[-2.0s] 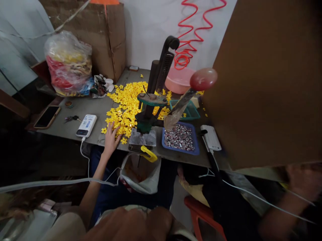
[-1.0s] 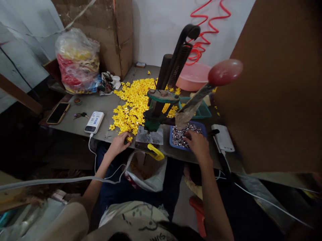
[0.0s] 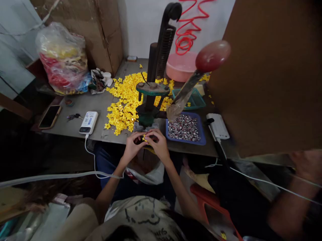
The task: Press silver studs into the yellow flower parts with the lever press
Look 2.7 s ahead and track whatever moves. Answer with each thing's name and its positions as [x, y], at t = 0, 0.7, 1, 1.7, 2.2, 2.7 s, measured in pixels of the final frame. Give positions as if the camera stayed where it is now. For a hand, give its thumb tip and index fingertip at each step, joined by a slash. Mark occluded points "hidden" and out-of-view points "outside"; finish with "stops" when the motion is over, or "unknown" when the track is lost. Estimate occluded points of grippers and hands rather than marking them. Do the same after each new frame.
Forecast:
press lever with red knob: [209, 60] [209, 60] [213, 101] [204, 59] stops
yellow plastic flower: [144, 138] [142, 132] [143, 129] hidden hidden hidden
yellow plastic flower: hidden hidden hidden hidden [126, 132] [141, 134]
left hand: [149, 141]/[147, 134] [142, 134]/[140, 128] [143, 131]/[141, 128] [128, 135]/[133, 129] [129, 134]/[129, 128] [143, 137]/[141, 130]
right hand: [145, 137]/[146, 138] [214, 83]/[205, 79] [247, 89]/[205, 101] [178, 130]/[179, 128] [185, 127]/[184, 126] [185, 125]/[184, 125]

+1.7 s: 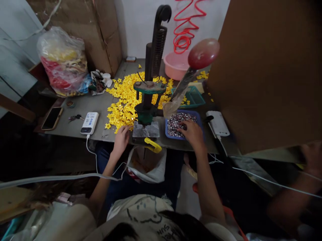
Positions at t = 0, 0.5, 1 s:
yellow plastic flower: hidden [126, 131] [140, 133]
left hand: [128, 134]/[133, 128] [129, 133]/[129, 127] [142, 135]/[141, 129]
right hand: [177, 128]/[178, 126] [184, 125]/[184, 124] [184, 123]/[183, 123]

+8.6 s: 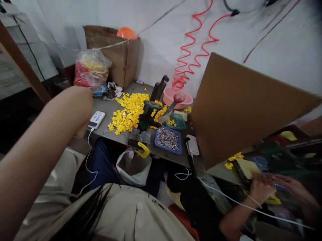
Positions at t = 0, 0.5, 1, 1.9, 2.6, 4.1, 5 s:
yellow plastic flower: hidden hidden hidden [120, 118] [129, 130] [135, 134] [140, 134]

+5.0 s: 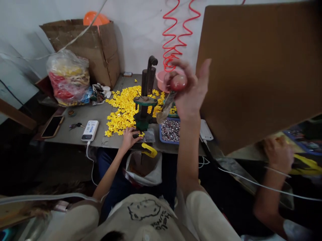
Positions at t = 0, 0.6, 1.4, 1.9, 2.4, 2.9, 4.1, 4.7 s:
yellow plastic flower: [141, 135] [139, 155] hidden hidden hidden hidden hidden hidden
yellow plastic flower: hidden [126, 143] [123, 139] [140, 145] [141, 145] [138, 138] [139, 157] hidden
left hand: [142, 137]/[140, 133] [142, 158]/[142, 151] [126, 140]/[124, 137] [143, 148]/[140, 143] [143, 146]/[142, 142] [139, 140]/[137, 137] [138, 154]/[139, 146] [110, 136]/[109, 131]
right hand: [202, 62]/[177, 72] [171, 127]/[171, 125] [175, 129]/[173, 129] [141, 143]/[142, 143] [143, 143]/[142, 144] [189, 109]/[184, 107] [167, 124]/[168, 120] [172, 133]/[171, 133]

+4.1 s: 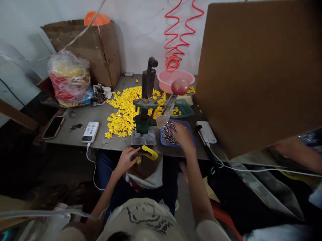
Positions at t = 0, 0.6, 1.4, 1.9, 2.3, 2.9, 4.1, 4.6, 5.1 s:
yellow plastic flower: hidden [108, 136] [105, 137] [122, 142] [140, 144] [140, 144] hidden hidden hidden
yellow plastic flower: hidden hidden [110, 136] [110, 136] [110, 136] [110, 136] [110, 136] [119, 141] [140, 146]
left hand: [137, 157]/[139, 148] [110, 138]/[109, 133] [108, 138]/[106, 134] [124, 145]/[121, 138] [144, 147]/[142, 142] [141, 145]/[140, 140] [122, 148]/[122, 143] [123, 142]/[120, 138] [142, 147]/[142, 142]
right hand: [168, 126]/[168, 122] [173, 135]/[172, 135] [176, 134]/[173, 134] [167, 134]/[165, 134] [143, 144]/[142, 145] [171, 128]/[165, 124] [171, 135]/[170, 134] [164, 137]/[165, 137] [139, 144]/[140, 145]

